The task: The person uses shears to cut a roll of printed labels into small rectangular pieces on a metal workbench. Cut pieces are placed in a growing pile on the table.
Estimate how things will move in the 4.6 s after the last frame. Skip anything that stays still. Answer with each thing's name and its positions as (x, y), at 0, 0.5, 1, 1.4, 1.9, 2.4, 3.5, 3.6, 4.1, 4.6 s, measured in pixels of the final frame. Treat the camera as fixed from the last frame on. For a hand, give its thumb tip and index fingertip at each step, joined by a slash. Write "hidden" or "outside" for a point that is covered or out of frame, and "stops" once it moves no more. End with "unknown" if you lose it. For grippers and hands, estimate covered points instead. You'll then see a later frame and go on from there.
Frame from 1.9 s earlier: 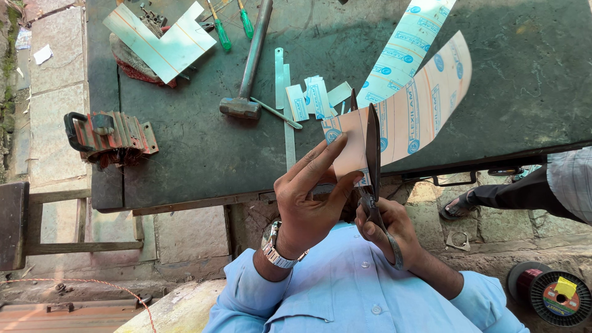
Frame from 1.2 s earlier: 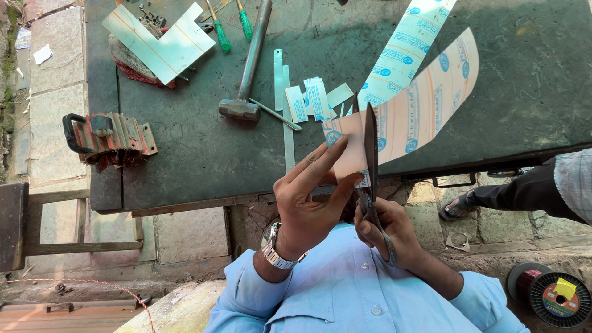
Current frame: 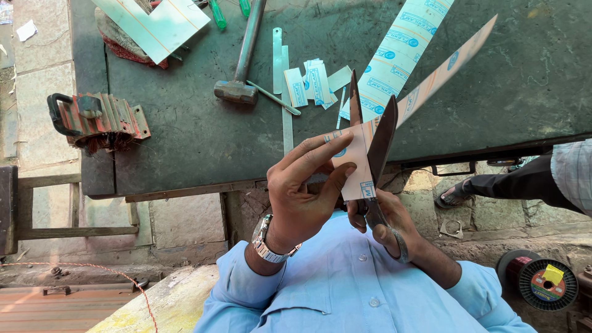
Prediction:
large metal shears: (369, 180) (368, 180) (369, 178) (371, 174) (372, 173) (372, 171) (373, 167) (373, 166) (364, 135) (413, 156)
curled printed label strip: (413, 99) (441, 95) (441, 98) (453, 116) (439, 98) (439, 99) (416, 78) (408, 78) (392, 98) (392, 98)
left hand: (351, 168)/(346, 135) (349, 168)/(343, 138) (350, 166)/(344, 132) (349, 166)/(347, 131) (350, 167)/(346, 131) (352, 165)/(345, 128) (352, 160)/(346, 120) (352, 159)/(347, 119) (326, 118)/(319, 88) (325, 118)/(308, 75)
right hand: (378, 233)/(351, 211) (375, 231)/(357, 216) (367, 226)/(359, 214) (364, 223)/(360, 210) (359, 217)/(358, 212) (358, 215)/(358, 212) (355, 205)/(360, 208) (356, 204)/(360, 207) (358, 158)/(363, 171) (407, 178)/(403, 192)

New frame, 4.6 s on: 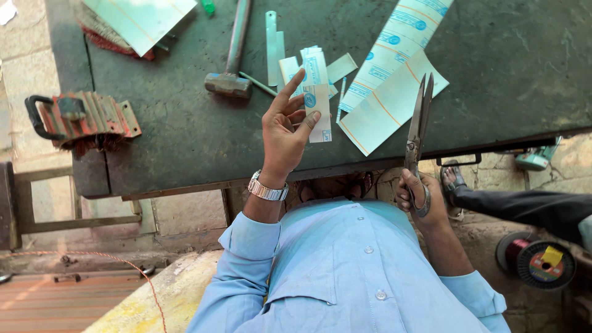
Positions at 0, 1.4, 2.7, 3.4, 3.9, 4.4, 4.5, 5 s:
large metal shears: (413, 148) (420, 162) (375, 172) (362, 181) (358, 182) stops
curled printed label strip: (393, 104) (404, 84) (383, 107) (343, 113) (338, 120) (337, 124) (337, 125) (332, 129)
small rectangular label piece: (317, 114) (302, 63) stops
left hand: (320, 114)/(300, 69) (343, 118)/(356, 112) (345, 147)/(332, 113) (336, 153)/(312, 118) (330, 157)/(306, 124) (332, 159)/(308, 129) (332, 161)/(307, 129) (330, 164)/(305, 134)
right hand: (407, 171)/(403, 185) (407, 186)/(408, 200) (370, 220)/(367, 202) (358, 233)/(357, 210) (355, 235)/(354, 214) stops

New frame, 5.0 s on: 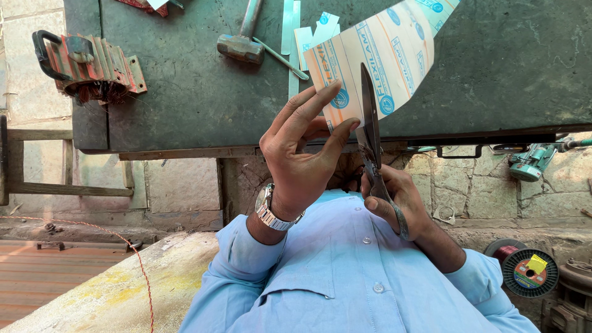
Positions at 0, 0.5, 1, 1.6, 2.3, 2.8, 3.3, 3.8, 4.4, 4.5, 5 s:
large metal shears: (372, 158) (372, 159) (371, 159) (372, 159) (369, 161) (371, 159) (373, 157) (372, 156) (381, 153) stops
curled printed label strip: (374, 67) (385, 66) (387, 65) (391, 62) (400, 64) (406, 57) (417, 54) (404, 54) (449, 63) (455, 63) (449, 63)
left hand: (354, 124)/(335, 85) (356, 129)/(335, 89) (356, 131)/(332, 87) (352, 123)/(329, 83) (351, 124)/(330, 78) (354, 122)/(334, 77) (356, 124)/(335, 79) (357, 126)/(336, 79) (371, 145)/(355, 97) stops
right hand: (366, 205)/(366, 192) (364, 203)/(366, 196) (363, 202)/(368, 199) (362, 201)/(365, 198) (359, 201)/(370, 199) (360, 200)/(368, 198) (362, 198)/(370, 198) (363, 201)/(367, 199) (382, 205)/(367, 193) (382, 203)/(368, 193) (376, 200)/(370, 195)

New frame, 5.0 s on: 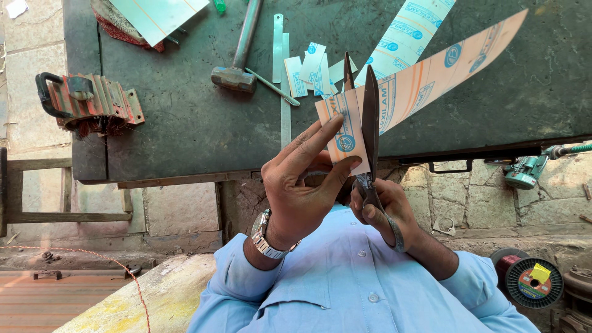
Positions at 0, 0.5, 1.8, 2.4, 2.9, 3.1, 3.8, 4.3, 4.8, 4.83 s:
large metal shears: (369, 163) (369, 162) (369, 162) (375, 154) (377, 152) (377, 152) (375, 149) (375, 140) (366, 114) (370, 113)
curled printed label strip: (421, 83) (417, 81) (392, 82) (445, 106) (435, 97) (425, 93) (391, 71) (397, 66) (345, 40) (345, 40)
left hand: (355, 162)/(336, 119) (356, 163)/(337, 120) (353, 158)/(338, 114) (356, 158)/(351, 115) (357, 156)/(351, 112) (356, 155)/(350, 112) (356, 153)/(350, 110) (357, 140)/(349, 95) (338, 97)/(327, 57) (330, 90)/(317, 51)
right hand: (366, 212)/(362, 207) (361, 210)/(360, 207) (359, 205)/(365, 208) (357, 203)/(359, 199) (359, 200)/(359, 197) (360, 200)/(360, 199) (357, 195)/(360, 199) (356, 186)/(360, 192) (355, 148)/(359, 163) (359, 146)/(364, 161)

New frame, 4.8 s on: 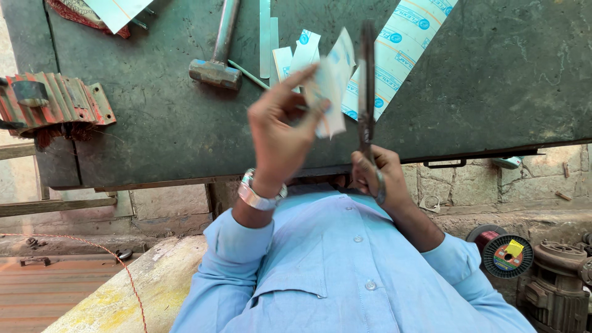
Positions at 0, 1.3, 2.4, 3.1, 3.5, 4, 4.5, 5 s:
large metal shears: (366, 120) (388, 168) (385, 178) (365, 203) (362, 194) stops
curled printed label strip: (343, 60) (328, 111) (366, 72) (376, 112) (427, 123) (411, 122) stops
small rectangular label piece: (324, 98) (260, 48) stops
left hand: (326, 105)/(311, 63) (315, 147)/(310, 113) (318, 114)/(310, 90) (329, 158)/(316, 126) (349, 175)/(330, 133) (347, 171)/(338, 145) stops
right hand: (355, 156)/(359, 170) (378, 187)/(383, 200) (380, 210)/(384, 213) (368, 244)/(353, 220) (364, 246)/(354, 221) (362, 250)/(354, 224) stops

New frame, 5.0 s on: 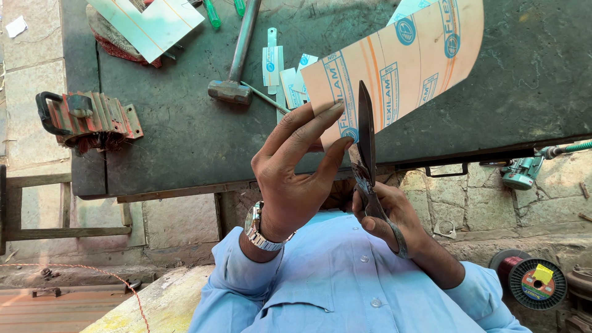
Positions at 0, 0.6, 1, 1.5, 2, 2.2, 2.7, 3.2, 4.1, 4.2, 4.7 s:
curled printed label strip: (396, 69) (405, 72) (405, 70) (407, 69) (408, 71) (410, 71) (407, 70) (413, 84) stops
left hand: (348, 139)/(336, 106) (350, 145)/(334, 104) (350, 141)/(331, 103) (352, 141)/(331, 106) (351, 143)/(332, 102) (352, 142)/(333, 107) (350, 143)/(328, 103) (353, 153)/(339, 115) stops
right hand: (366, 226)/(360, 213) (368, 226)/(364, 214) (366, 222)/(364, 214) (361, 219)/(364, 216) (360, 217)/(366, 216) (358, 216)/(366, 216) (357, 216)/(363, 216) (360, 222)/(360, 214) (356, 216)/(362, 216) stops

